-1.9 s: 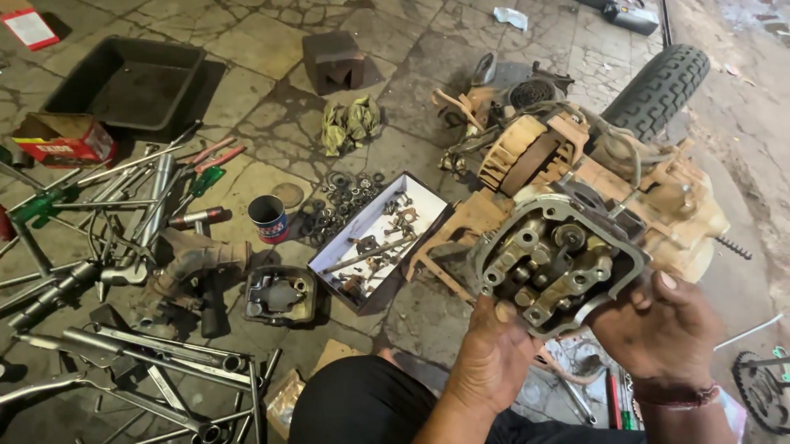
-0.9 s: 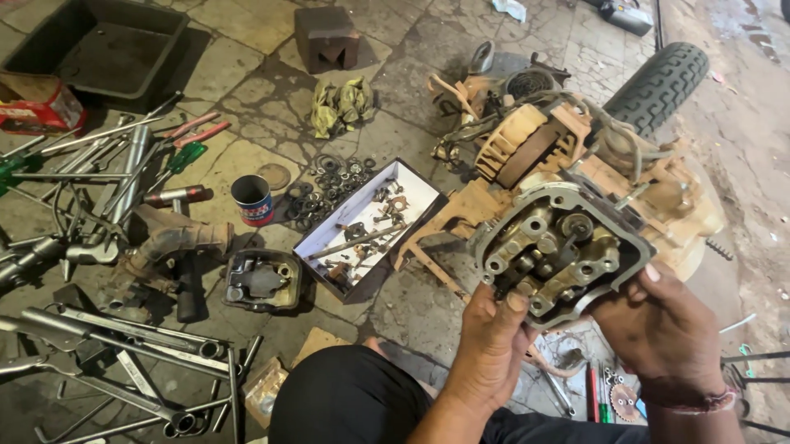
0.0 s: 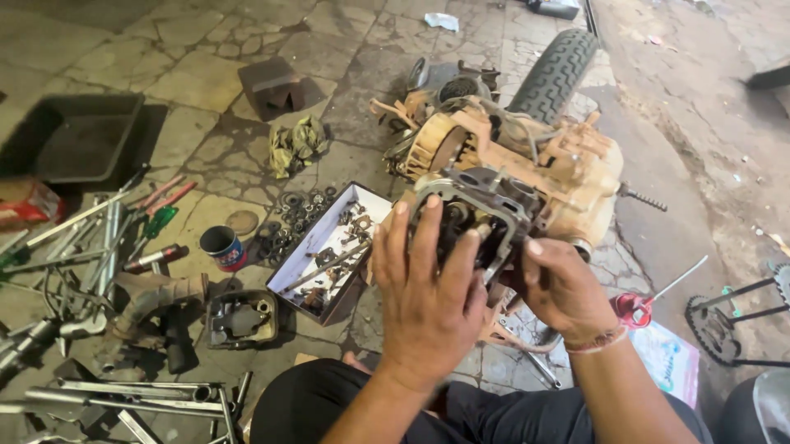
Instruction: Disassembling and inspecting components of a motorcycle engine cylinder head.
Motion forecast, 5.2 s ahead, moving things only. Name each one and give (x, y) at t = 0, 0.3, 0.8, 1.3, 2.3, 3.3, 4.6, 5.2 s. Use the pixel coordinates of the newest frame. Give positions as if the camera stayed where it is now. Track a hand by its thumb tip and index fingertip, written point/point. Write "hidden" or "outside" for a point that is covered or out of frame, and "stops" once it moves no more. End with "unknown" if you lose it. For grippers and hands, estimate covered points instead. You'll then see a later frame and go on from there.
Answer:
engine cylinder head with rocker arms: (472, 224) (487, 225) (490, 224) (492, 219) (488, 213) (484, 216) (489, 214) (497, 219)
left hand: (484, 275)/(473, 228) (497, 261)/(458, 185) (499, 259)/(463, 173) (497, 248)/(460, 171) (501, 246)/(470, 187) (501, 244)/(470, 192) (494, 246)/(461, 194) (501, 255)/(469, 194)
right hand: (538, 242)/(539, 274) (527, 241)/(531, 264) (518, 239)/(520, 264) (525, 237)/(517, 248) (513, 233)/(517, 259) (502, 235)/(521, 258) (609, 347)/(620, 352) (593, 367)/(598, 366)

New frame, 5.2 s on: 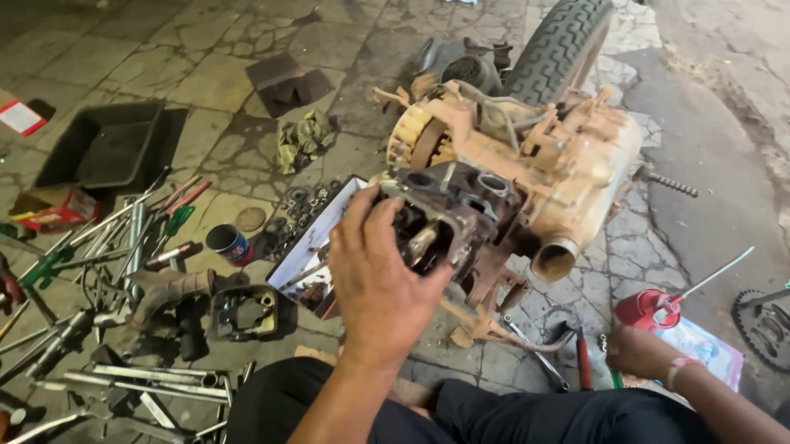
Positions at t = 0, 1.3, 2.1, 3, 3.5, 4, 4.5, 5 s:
engine cylinder head with rocker arms: (432, 222) (420, 223) (410, 224) (411, 225) (419, 223) (415, 223) (420, 223) (429, 225)
green-handled screwdriver: (615, 374) (381, 433) (278, 402) (316, 399) (355, 394) (398, 385) (451, 321) (457, 308)
left hand: (445, 259)/(391, 198) (447, 259)/(381, 197) (435, 263)/(373, 204) (428, 265)/(369, 201) (436, 264)/(376, 198) (436, 258)/(370, 196) (438, 264)/(376, 197) (433, 270)/(380, 194)
right hand: (610, 363)/(617, 363) (522, 335)/(509, 301) (481, 284)/(467, 292) (480, 294)/(470, 303) (489, 308)/(477, 315) (464, 321)/(445, 293) (483, 292)/(458, 287) (485, 308)/(462, 301)

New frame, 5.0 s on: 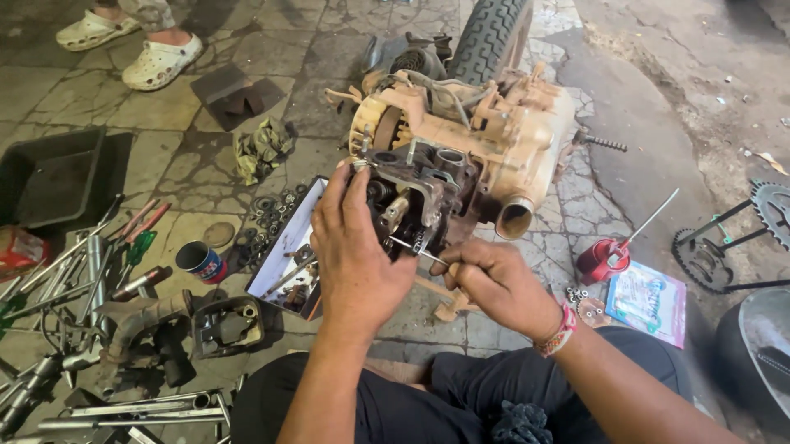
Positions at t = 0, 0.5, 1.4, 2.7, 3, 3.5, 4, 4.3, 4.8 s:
engine cylinder head with rocker arms: (407, 197) (401, 197) (396, 196) (388, 205) (399, 204) (392, 201) (394, 200) (396, 203) (381, 208)
green-handled screwdriver: (442, 261) (431, 263) (473, 312) (488, 349) (474, 345) (458, 340) stops
left hand: (415, 240)/(359, 172) (420, 261)/(383, 228) (420, 252)/(400, 245) (417, 250)/(330, 220) (418, 268)/(332, 228) (437, 233)/(334, 181) (439, 225)/(359, 185) (442, 227)/(354, 183) (433, 255)/(326, 217)
right hand: (465, 270)/(443, 269) (454, 281)/(434, 266) (487, 326)/(467, 307) (502, 363)/(485, 349) (472, 346)/(467, 338) (493, 320)/(495, 315) (478, 313)/(477, 309) (482, 309)/(481, 304) (502, 279)/(504, 279)

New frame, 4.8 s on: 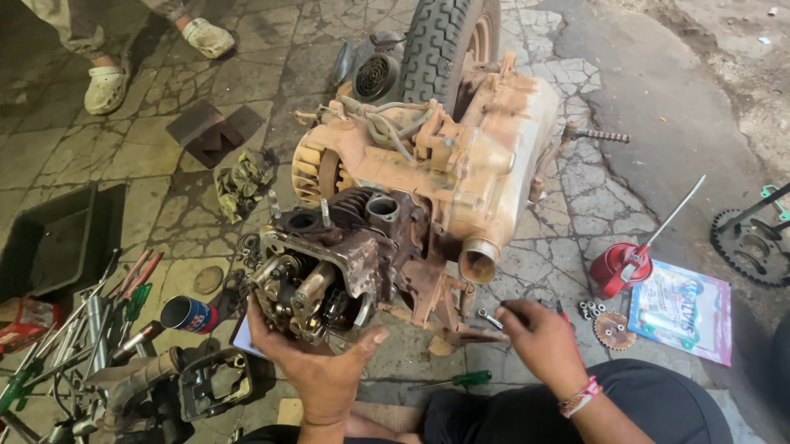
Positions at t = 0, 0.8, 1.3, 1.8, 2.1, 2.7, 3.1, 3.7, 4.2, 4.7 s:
left hand: (376, 330)/(250, 299) (376, 314)/(265, 296) (374, 313)/(282, 305) (330, 316)/(191, 275) (319, 315)/(224, 283) (281, 340)/(222, 297) (340, 333)/(339, 329) (377, 353)/(355, 342) (380, 355)/(357, 343) (385, 353)/(364, 339)
right hand: (498, 314)/(503, 312) (449, 127)/(456, 120) (445, 125)/(456, 119) (457, 128)/(466, 119) (459, 128)/(469, 120) (503, 135)/(502, 113) (637, 316)/(633, 308) (592, 315)/(585, 292) (586, 307)/(579, 294) (588, 307)/(585, 297)

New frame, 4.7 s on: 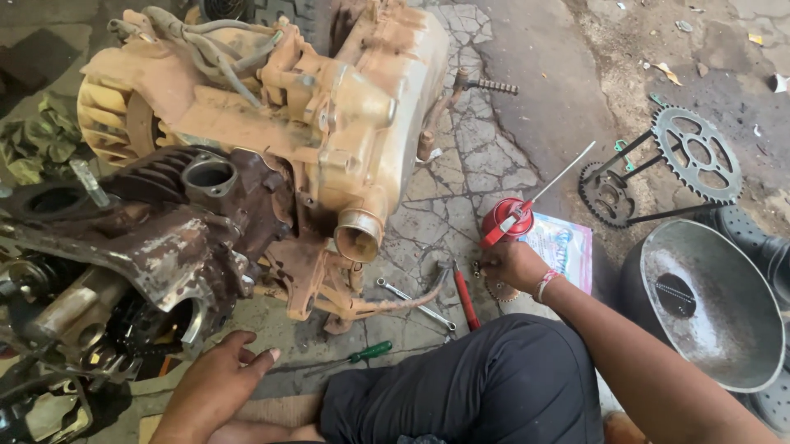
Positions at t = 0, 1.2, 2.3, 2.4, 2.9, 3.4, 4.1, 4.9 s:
small metal washer: hidden (265, 415) outside outside hidden hidden hidden hidden
small metal washer: hidden (318, 403) (70, 418) (54, 428) hidden hidden hidden hidden
left hand: (275, 355)/(249, 339) (250, 434)/(263, 409) outside outside outside outside outside outside
right hand: (487, 274)/(485, 264) (325, 428)/(329, 405) outside/(100, 414) outside/(83, 422) outside/(126, 419) outside outside outside

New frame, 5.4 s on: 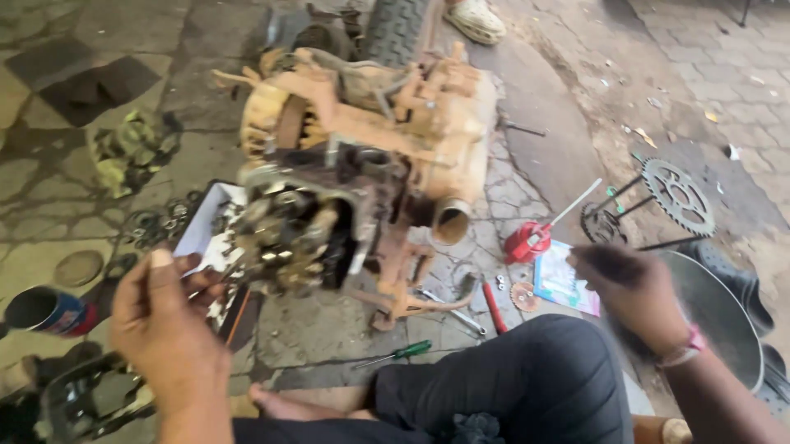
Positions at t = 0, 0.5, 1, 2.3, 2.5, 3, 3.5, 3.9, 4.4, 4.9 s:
small metal nut: hidden hidden hidden hidden hidden hidden hidden (406, 419) (373, 379) (240, 292)
small metal nut: hidden hidden hidden hidden hidden hidden hidden (415, 404) (434, 355) (451, 382)
left hand: (160, 259)/(165, 253) (142, 291)/(149, 292) (76, 333)/(83, 331) unknown
right hand: (576, 269)/(578, 256) (520, 282)/(515, 265) (500, 284)/(490, 270) (493, 288)/(491, 280) (495, 287)/(491, 279) (513, 279)/(509, 274) (439, 439)/(424, 422) (421, 412)/(414, 382) (445, 369)/(443, 356) (455, 386)/(449, 384)

